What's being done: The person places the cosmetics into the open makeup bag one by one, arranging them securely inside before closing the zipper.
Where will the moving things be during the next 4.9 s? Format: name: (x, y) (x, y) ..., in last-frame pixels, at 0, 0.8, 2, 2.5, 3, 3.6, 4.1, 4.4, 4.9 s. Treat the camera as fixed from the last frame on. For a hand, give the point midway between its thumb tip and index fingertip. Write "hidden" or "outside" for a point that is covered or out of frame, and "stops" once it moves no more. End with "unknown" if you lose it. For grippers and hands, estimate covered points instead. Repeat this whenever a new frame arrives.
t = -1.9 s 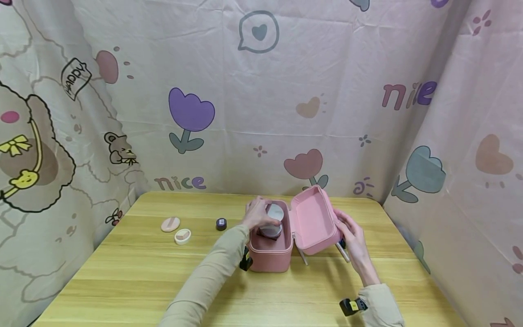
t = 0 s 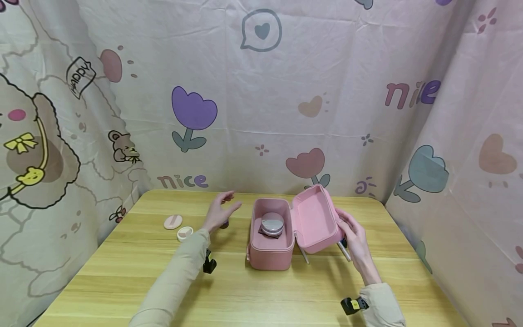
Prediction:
small round peach jar: (185, 233) (185, 233) (185, 233) (185, 232) (193, 223) (213, 212) (234, 205) (247, 204) (260, 207)
left hand: (231, 200) (181, 217) (182, 235) (182, 233) (189, 223) (209, 212) (230, 207) (244, 205) (259, 208)

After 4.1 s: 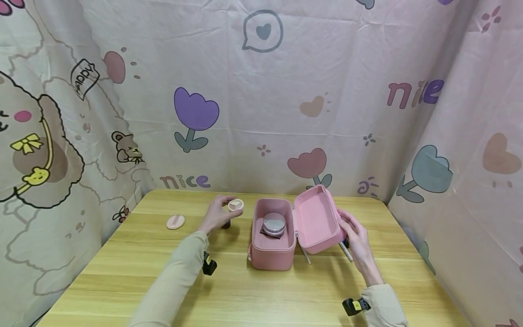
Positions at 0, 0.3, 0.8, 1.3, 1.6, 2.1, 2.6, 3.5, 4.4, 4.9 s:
small round peach jar: (235, 205) (248, 204) (262, 207) (270, 210) (271, 212) (274, 215) stops
left hand: (232, 207) (246, 205) (261, 208) (269, 212) (271, 214) (274, 212) (270, 208) (249, 201) (220, 215) (219, 220)

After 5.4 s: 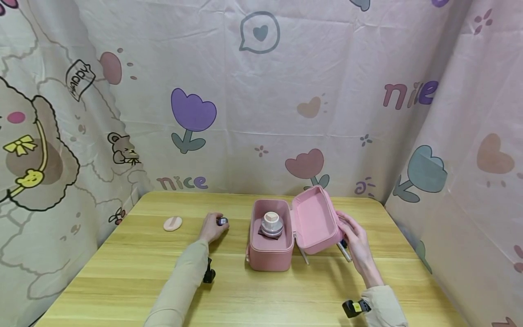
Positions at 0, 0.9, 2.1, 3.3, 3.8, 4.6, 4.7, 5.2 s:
small dark purple jar: (221, 222) (226, 219) (253, 207) (281, 231) (282, 233) (282, 241) stops
left hand: (218, 222) (223, 219) (251, 209) (280, 234) (281, 238) (279, 229) (278, 227) (269, 216)

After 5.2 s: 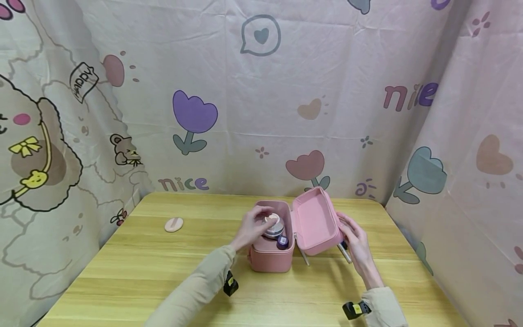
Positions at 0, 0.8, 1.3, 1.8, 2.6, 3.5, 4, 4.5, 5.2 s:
pink powder puff: (173, 224) (173, 224) (173, 224) (173, 223) (174, 223) (180, 222) (197, 213) (220, 208) (251, 203)
left hand: (269, 217) (209, 209) (177, 214) (163, 223) (166, 226) (172, 223) (191, 216) (214, 210) (246, 205)

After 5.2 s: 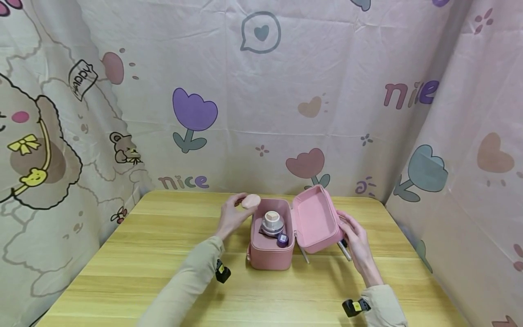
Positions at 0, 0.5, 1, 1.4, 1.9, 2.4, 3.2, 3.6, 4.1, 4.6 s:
pink powder puff: (251, 202) (262, 204) (266, 205) (270, 205) (272, 213) (265, 212) stops
left hand: (246, 203) (258, 205) (261, 207) (266, 207) (266, 205) (256, 202) (248, 203) (250, 206) (249, 206) (244, 208)

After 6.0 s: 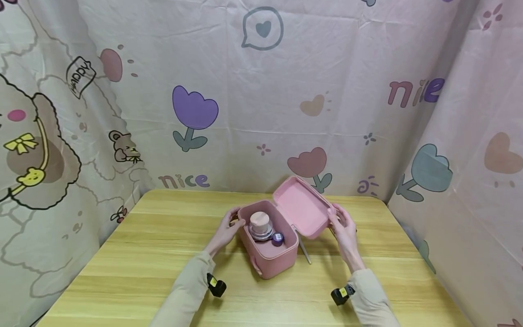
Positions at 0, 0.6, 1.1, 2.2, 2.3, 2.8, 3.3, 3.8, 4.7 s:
left hand: (235, 215) (233, 219) (232, 223) (234, 232) (235, 232) (235, 233) (232, 234) (229, 228) (226, 220)
right hand: (328, 209) (323, 206) (305, 232) (295, 238) (294, 238) (295, 236) (296, 235) (297, 233) (297, 229)

